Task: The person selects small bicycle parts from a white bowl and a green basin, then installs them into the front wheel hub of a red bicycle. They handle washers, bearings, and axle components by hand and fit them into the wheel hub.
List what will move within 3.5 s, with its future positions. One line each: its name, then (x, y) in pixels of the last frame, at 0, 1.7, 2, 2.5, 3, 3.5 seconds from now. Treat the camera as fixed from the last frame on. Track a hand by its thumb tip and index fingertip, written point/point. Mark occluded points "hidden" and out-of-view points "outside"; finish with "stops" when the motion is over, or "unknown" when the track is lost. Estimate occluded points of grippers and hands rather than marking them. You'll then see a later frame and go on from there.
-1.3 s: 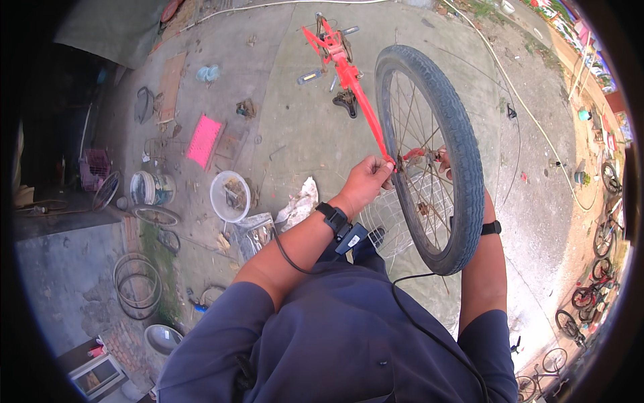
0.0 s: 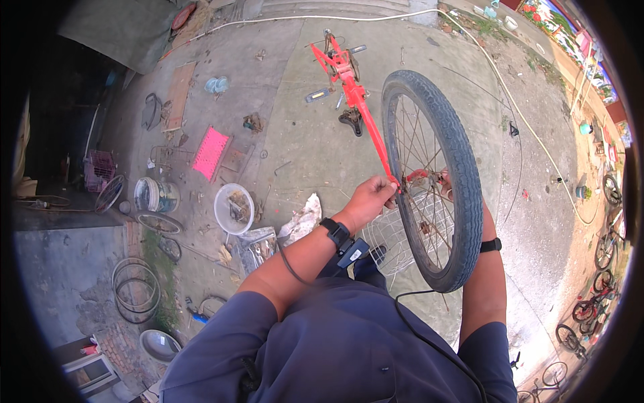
left hand: (394, 185)/(394, 192) (394, 183)/(393, 192) (394, 185)/(393, 193) (389, 183)/(390, 191) (386, 184)/(386, 190) (382, 185)/(381, 187)

